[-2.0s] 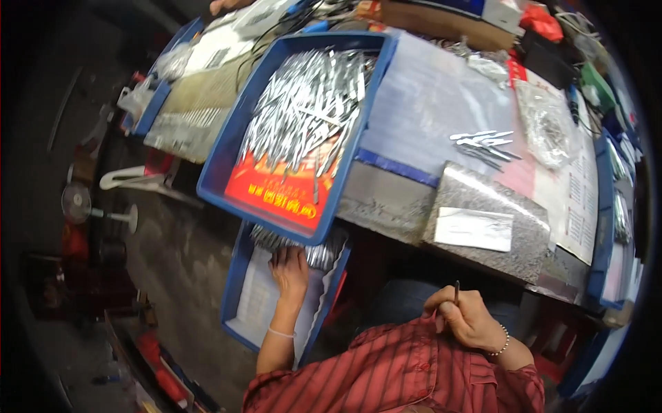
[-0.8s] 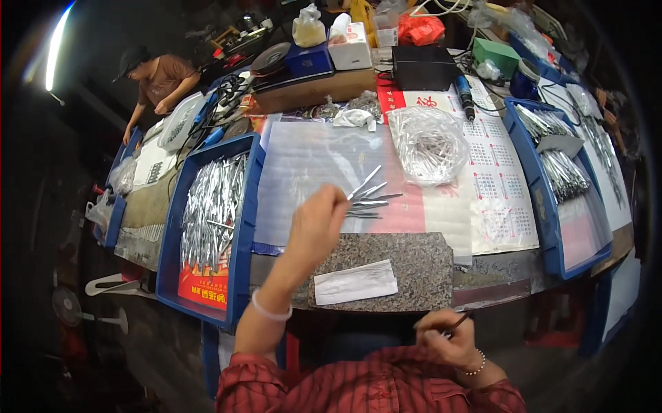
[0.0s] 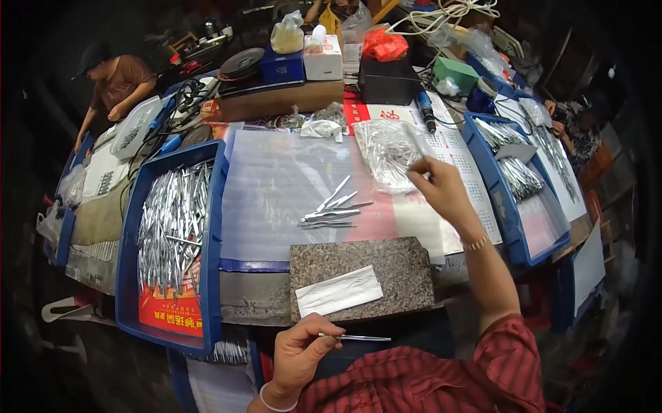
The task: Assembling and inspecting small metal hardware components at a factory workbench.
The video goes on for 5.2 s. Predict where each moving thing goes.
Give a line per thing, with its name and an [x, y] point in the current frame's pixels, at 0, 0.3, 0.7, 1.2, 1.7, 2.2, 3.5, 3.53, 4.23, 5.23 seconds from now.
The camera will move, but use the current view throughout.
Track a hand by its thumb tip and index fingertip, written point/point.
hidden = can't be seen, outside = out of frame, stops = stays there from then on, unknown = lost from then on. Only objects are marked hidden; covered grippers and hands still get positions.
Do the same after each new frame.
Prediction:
dark-handled screwdriver-like tool: [422, 160] [391, 158] [431, 191] [423, 312] [414, 341] [398, 358] [403, 284] [403, 287] [350, 314] [434, 293]
long silver tweezer-like metal piece: [355, 337] [338, 336] [358, 339] [371, 334] [370, 335] [362, 335] hidden hidden hidden hidden
left hand: [336, 340]/[338, 332] [322, 335]/[324, 329] [333, 325]/[339, 321] [356, 321]/[361, 312] [345, 319]/[358, 311] [346, 323]/[356, 318] [329, 315]/[329, 304] [328, 315]/[328, 305] [313, 317]/[313, 306] [302, 324]/[300, 322]
right hand: [411, 174]/[414, 173] [405, 169]/[405, 167] [418, 214]/[414, 205] [395, 329]/[388, 320] [389, 341]/[379, 329] [377, 350]/[364, 336] [372, 286]/[371, 284] [376, 291]/[372, 287] [315, 317]/[325, 309] [427, 283]/[405, 284]

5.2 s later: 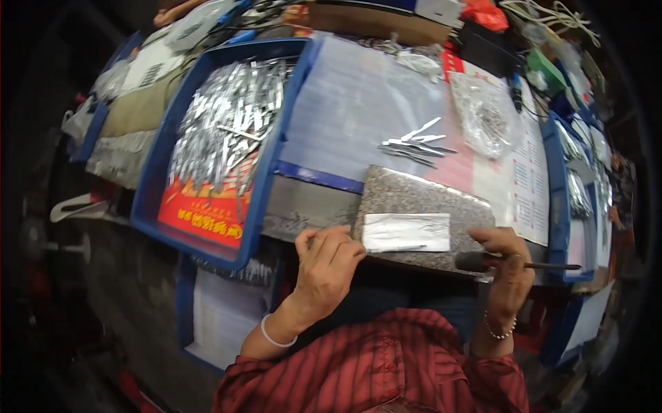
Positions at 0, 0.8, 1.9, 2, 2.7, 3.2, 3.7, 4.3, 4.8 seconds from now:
dark-handled screwdriver-like tool: [512, 264] [399, 277] [459, 292] [461, 292] [459, 290] [461, 281] [475, 289] [510, 283] [522, 137]
long silver tweezer-like metal piece: [421, 129] [421, 129] [421, 129] [421, 129] [421, 129] [421, 129] [434, 106] [452, 296] [415, 299]
left hand: [356, 256]/[358, 253] [254, 284]/[249, 274] [468, 400]/[481, 384] [466, 400]/[479, 385] [481, 405]/[490, 396] [457, 198]/[455, 190] [427, 114]/[417, 112] [432, 302]/[440, 291] [398, 290]/[405, 284]
right hand: [512, 251]/[486, 245] [405, 307]/[401, 297] [440, 307]/[432, 301] [439, 306]/[432, 300] [441, 296]/[431, 295] [446, 293]/[436, 288] [457, 294]/[449, 294] [468, 296]/[471, 296] [509, 153]/[510, 149]

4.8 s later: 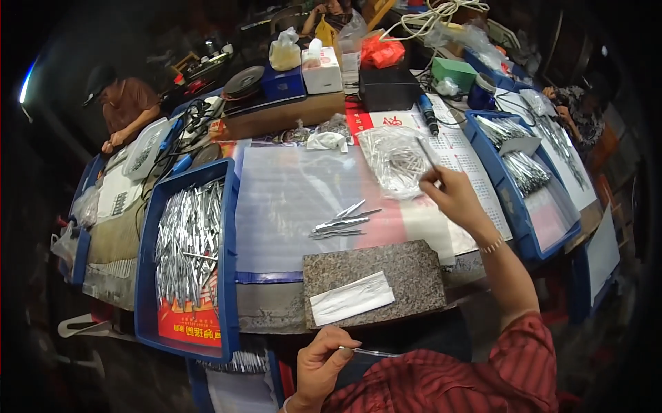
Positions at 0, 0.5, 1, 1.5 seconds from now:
dark-handled screwdriver-like tool: [431, 165] [399, 170] [433, 319] [436, 350]
long silver tweezer-like metal piece: [370, 352] [370, 355] [391, 351] [392, 357]
small shiny metal strip: hidden hidden [387, 332] [384, 345]
left hand: [353, 349]/[356, 343] [345, 347]/[351, 344] [354, 335]/[362, 329] [358, 340]/[369, 331]
right hand: [425, 186]/[425, 182] [418, 176]/[414, 172] [403, 340]/[403, 330] [405, 352]/[396, 343]

